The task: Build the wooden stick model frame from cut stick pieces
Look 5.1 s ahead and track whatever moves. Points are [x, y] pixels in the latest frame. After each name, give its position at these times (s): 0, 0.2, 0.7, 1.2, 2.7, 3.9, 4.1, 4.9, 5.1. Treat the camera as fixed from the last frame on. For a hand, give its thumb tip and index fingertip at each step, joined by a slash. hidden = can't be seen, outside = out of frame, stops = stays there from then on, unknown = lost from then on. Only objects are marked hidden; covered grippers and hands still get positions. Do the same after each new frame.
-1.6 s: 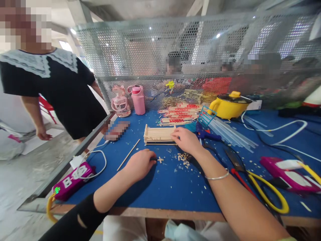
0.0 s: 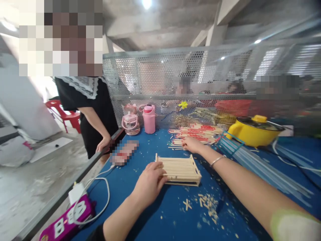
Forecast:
wooden stick model frame: [178, 170] [177, 171] [177, 173] [181, 188] [182, 173] [179, 175] [179, 173] [166, 169] [166, 169]
long wooden stick: hidden hidden hidden [191, 173] [186, 175] [197, 173] [197, 172] [187, 185] [187, 183]
left hand: [167, 177]/[168, 177] [167, 177]/[168, 177] [168, 178]/[164, 177] [161, 168]/[169, 170] [174, 181]/[171, 177] [177, 182]/[178, 174] [177, 180]/[178, 174] [171, 174]/[166, 170] [172, 175]/[167, 170]
right hand: [181, 148]/[180, 144] [181, 149]/[180, 145] [180, 146]/[179, 141] [210, 174]/[201, 171] [191, 180]/[191, 184] [194, 185]/[189, 178] [192, 185]/[189, 177] [197, 189]/[189, 186] [200, 190]/[189, 184]

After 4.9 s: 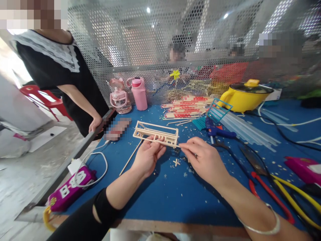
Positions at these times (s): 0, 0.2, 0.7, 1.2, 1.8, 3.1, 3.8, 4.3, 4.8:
wooden stick model frame: [156, 135] [156, 135] [158, 135] [173, 139] [172, 133] [171, 139] [171, 143] [175, 141] [175, 142]
long wooden stick: [177, 146] [176, 145] [180, 133] [185, 135] [190, 130] [186, 133] [192, 126] [198, 125] [199, 124]
left hand: [162, 139]/[157, 137] [162, 140]/[158, 137] [164, 142]/[159, 138] [169, 146]/[175, 136] [165, 128]/[172, 129] [163, 144]/[163, 144] [143, 123]/[153, 127] [159, 144]/[152, 124] [158, 143]/[152, 124]
right hand: [185, 148]/[178, 147] [188, 148]/[178, 146] [193, 142]/[187, 139] [195, 140]/[191, 139] [199, 138]/[195, 136] [188, 139]/[185, 139] [195, 136]/[189, 133] [198, 134]/[192, 132] [199, 134]/[193, 131]

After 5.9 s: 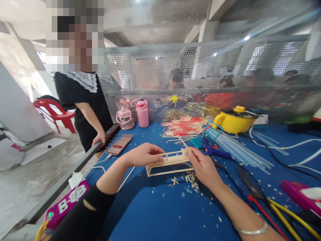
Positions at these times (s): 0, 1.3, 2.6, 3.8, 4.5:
wooden stick model frame: [170, 163] [169, 152] [169, 157] [164, 149] [165, 151]
long wooden stick: [185, 144] [182, 152] [178, 153] [182, 146] [180, 160]
left hand: [163, 160]/[167, 158] [166, 157]/[163, 152] [163, 153]/[161, 150] [157, 149]/[155, 146] [163, 154]/[161, 145]
right hand: [189, 153]/[183, 151] [184, 159]/[182, 158] [176, 157]/[175, 155] [187, 153]/[184, 152] [177, 162]/[178, 166]

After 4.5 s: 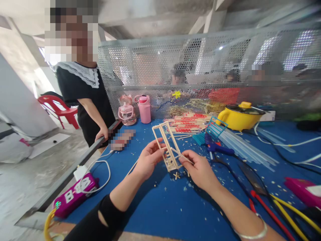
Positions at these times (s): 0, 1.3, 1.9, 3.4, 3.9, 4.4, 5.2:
long wooden stick: [182, 156] [181, 146] [181, 148] [178, 145] [176, 145] [177, 144] [174, 140]
left hand: [166, 149]/[164, 140] [166, 156]/[167, 143] [164, 152]/[166, 145] [161, 144]/[163, 146] [162, 144]/[163, 146] [158, 143]/[161, 147] [157, 142]/[160, 144]
right hand: [180, 157]/[181, 161] [185, 147]/[182, 148] [185, 148]/[181, 149] [181, 145]/[178, 146] [181, 145]/[178, 145] [180, 144]/[178, 145] [178, 140]/[175, 142]

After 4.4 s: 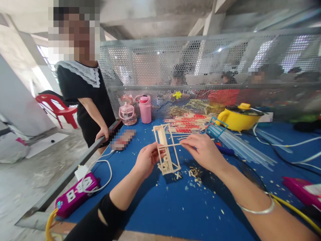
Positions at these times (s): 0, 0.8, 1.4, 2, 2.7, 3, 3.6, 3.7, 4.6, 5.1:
long wooden stick: [179, 144] [176, 140] [173, 141] [171, 141] [162, 144] [161, 143] [161, 144] [161, 144] [161, 143] [168, 139]
right hand: [182, 144]/[180, 145] [180, 140]/[177, 142] [176, 140]/[174, 143] [174, 140]/[171, 141] [163, 143]/[160, 145] [163, 142]/[162, 145] [163, 142]/[162, 145] [164, 142]/[162, 145] [164, 142]/[162, 145] [173, 138]/[170, 141]

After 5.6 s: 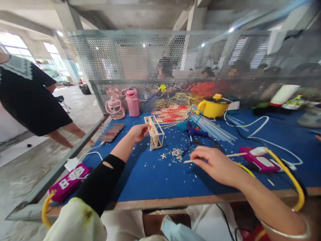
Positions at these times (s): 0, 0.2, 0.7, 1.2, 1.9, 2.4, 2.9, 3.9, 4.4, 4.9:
long wooden stick: [216, 157] [216, 160] [195, 157] [183, 151] [176, 142] [208, 145] [214, 149] [177, 135] [182, 139] [184, 138]
blue-handled cutting pliers: [200, 145] [200, 145] [200, 145] [200, 145] [203, 145] [192, 145] [188, 152] [182, 158] [181, 162] [182, 162]
left hand: [146, 120]/[149, 121] [148, 120]/[149, 122] [175, 170]/[179, 171] [171, 166]/[172, 175] [168, 160]/[170, 166] [185, 165]/[187, 175] [187, 173]/[189, 183] [171, 154]/[172, 159] [173, 158]/[174, 163] [172, 160]/[175, 168]
right hand: [194, 158]/[193, 164] [194, 163]/[194, 169] [177, 167]/[176, 171] [214, 165]/[219, 162] [214, 149]/[212, 142] [202, 164]/[190, 150] [194, 173]/[174, 153] [201, 180]/[178, 159] [199, 182]/[176, 164] [199, 179]/[183, 170]

